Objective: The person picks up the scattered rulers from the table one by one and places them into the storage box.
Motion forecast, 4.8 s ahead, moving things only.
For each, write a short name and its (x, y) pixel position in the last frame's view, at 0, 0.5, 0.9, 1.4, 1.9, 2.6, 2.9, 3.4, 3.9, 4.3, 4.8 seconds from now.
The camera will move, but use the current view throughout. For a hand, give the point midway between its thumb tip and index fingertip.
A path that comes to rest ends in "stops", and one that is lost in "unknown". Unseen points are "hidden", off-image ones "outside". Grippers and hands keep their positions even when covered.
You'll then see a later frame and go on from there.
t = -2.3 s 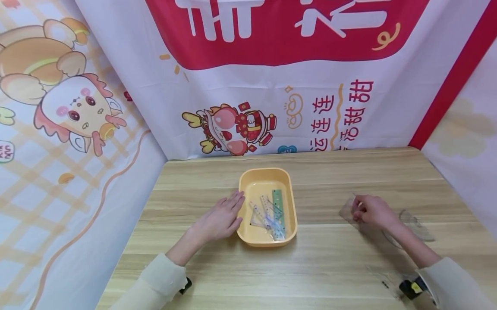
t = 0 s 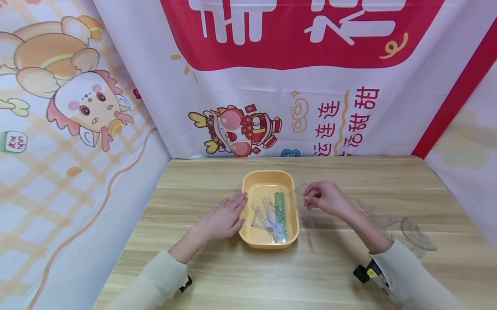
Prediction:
large clear set square: (305, 208) (286, 204) (273, 201) (265, 204) stops
right hand: (301, 199) (286, 193) (275, 193) (266, 193) (269, 190) (300, 188) (323, 193) (355, 198) (366, 206) (370, 211) (372, 211)

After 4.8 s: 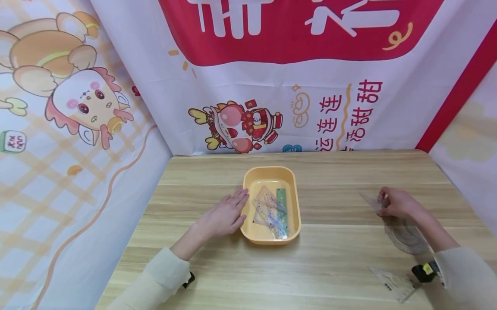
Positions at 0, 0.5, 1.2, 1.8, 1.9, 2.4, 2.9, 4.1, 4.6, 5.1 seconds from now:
small clear set square: (373, 203) (373, 205) (373, 201) (360, 198) (356, 197) (335, 197) (316, 197) (274, 210) stops
right hand: (375, 208) (376, 205) (363, 195) (347, 193) (344, 193) (325, 192) (305, 194) (269, 210) (272, 205) (300, 208)

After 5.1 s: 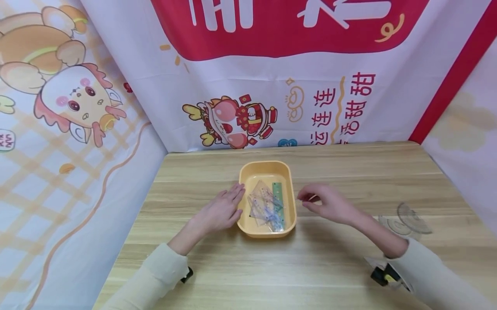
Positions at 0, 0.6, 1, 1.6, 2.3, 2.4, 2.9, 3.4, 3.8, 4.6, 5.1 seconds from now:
clear set square with black label: (384, 273) (384, 273) (384, 273) (386, 270) (383, 273) (380, 273) (366, 258) (345, 244) (330, 230) (303, 209) (284, 202)
right hand: (295, 202) (342, 214) (359, 239) (376, 270) (376, 275) (376, 275) (360, 259) (337, 243) (322, 229) (294, 205) (273, 200)

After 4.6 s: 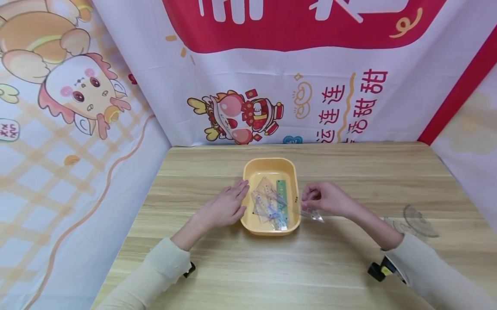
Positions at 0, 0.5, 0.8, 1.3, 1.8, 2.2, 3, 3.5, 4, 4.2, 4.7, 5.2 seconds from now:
clear set square with black label: (308, 209) (288, 201) (275, 205) (270, 204) stops
clear protractor: (401, 227) (401, 227) (401, 227) (401, 227) (401, 227) (401, 227) (399, 229) (396, 229) (392, 230) (390, 230) (391, 232) (383, 228)
right hand: (299, 204) (278, 198) (270, 201) (276, 193) (308, 191) (343, 197) (388, 222) (391, 229) unknown

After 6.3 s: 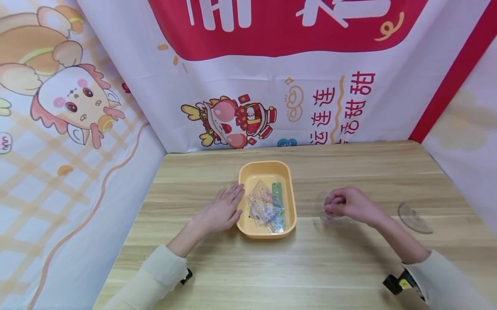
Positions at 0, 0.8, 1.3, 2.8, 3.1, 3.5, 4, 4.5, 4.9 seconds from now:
clear protractor: (335, 209) (304, 200) (277, 192) (268, 203) stops
right hand: (322, 209) (291, 199) (272, 190) (288, 175) (310, 182) (340, 186) (372, 196) (393, 203) (406, 210)

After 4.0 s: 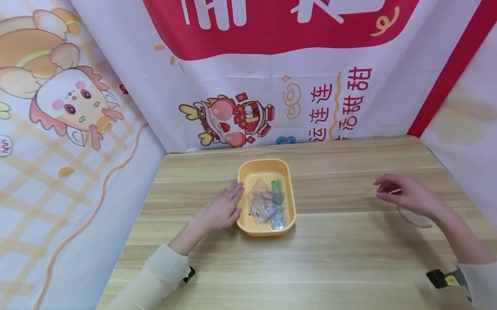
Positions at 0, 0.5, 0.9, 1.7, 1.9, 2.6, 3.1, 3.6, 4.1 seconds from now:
clear gray-tinted protractor: (414, 216) (414, 216) (411, 212) (409, 208) (406, 208) (382, 207) (358, 201) (334, 199) (311, 192)
right hand: (370, 191) (391, 198) (404, 206) (401, 209) (401, 208) (376, 204) (352, 200) (330, 198) (309, 193)

